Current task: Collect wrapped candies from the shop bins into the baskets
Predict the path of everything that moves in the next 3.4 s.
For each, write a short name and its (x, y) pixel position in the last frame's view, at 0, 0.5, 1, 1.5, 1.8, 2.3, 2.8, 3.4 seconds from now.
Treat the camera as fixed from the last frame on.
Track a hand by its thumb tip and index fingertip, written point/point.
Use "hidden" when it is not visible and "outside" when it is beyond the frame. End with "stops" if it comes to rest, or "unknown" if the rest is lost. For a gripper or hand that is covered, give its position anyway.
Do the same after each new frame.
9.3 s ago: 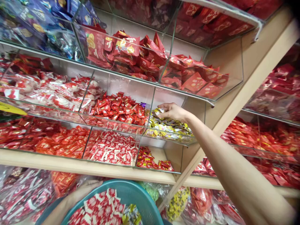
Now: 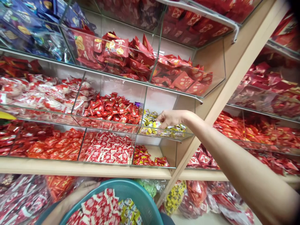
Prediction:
teal plastic basket: hidden hidden (111, 207) (112, 208) (110, 212) outside stops
handful of yellow candies: hidden (160, 123) (158, 124) (163, 118) (162, 108) (135, 195) (135, 214) hidden
right hand: (159, 131)/(161, 129) (160, 131)/(165, 127) (159, 133)/(163, 130) (160, 123)/(159, 124) (159, 113)/(160, 115) (134, 205)/(136, 202) (142, 212)/(140, 211) (142, 205)/(141, 204)

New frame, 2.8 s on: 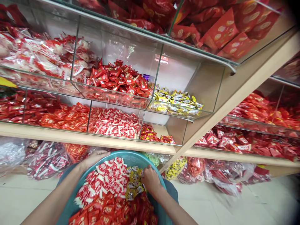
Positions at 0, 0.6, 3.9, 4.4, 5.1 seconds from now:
teal plastic basket: (115, 191) (115, 191) hidden hidden (121, 169)
right hand: (146, 177)/(144, 176) (146, 172)/(145, 171) (176, 104)/(180, 101) (172, 99)/(177, 99) (171, 102)/(174, 100)

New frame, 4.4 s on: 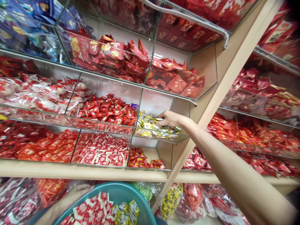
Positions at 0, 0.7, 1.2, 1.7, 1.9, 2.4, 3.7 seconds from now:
teal plastic basket: hidden (106, 209) (106, 209) outside outside outside outside
handful of yellow candies: (158, 120) (158, 123) (160, 119) (171, 127) (136, 190) outside hidden
right hand: (156, 126)/(161, 125) (155, 129)/(158, 126) (156, 123)/(160, 124) (165, 135)/(164, 136) (133, 196)/(134, 202) outside outside/(132, 220)

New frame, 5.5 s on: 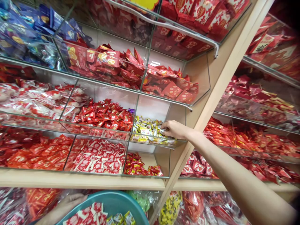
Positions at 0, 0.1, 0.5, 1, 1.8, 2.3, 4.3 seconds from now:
teal plastic basket: hidden hidden hidden (102, 216) outside outside outside
handful of yellow candies: (163, 130) (163, 130) (158, 127) (160, 128) (132, 220) outside hidden
right hand: (165, 133)/(162, 132) (164, 131)/(162, 131) (159, 130)/(156, 129) (162, 131)/(158, 128) outside/(131, 214) outside (152, 133)/(160, 136)

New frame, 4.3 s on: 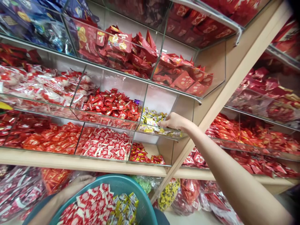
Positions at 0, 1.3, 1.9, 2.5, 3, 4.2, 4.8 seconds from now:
teal plastic basket: (104, 204) hidden (106, 199) (105, 203) (104, 204) outside outside
handful of yellow candies: (162, 123) (158, 119) (159, 117) (153, 120) (151, 122) (129, 206) (122, 198)
right hand: (158, 124)/(165, 127) (157, 124)/(158, 122) (157, 120)/(161, 120) (149, 128)/(154, 123) (150, 127)/(154, 122) (131, 215)/(132, 207) (120, 206)/(124, 195)

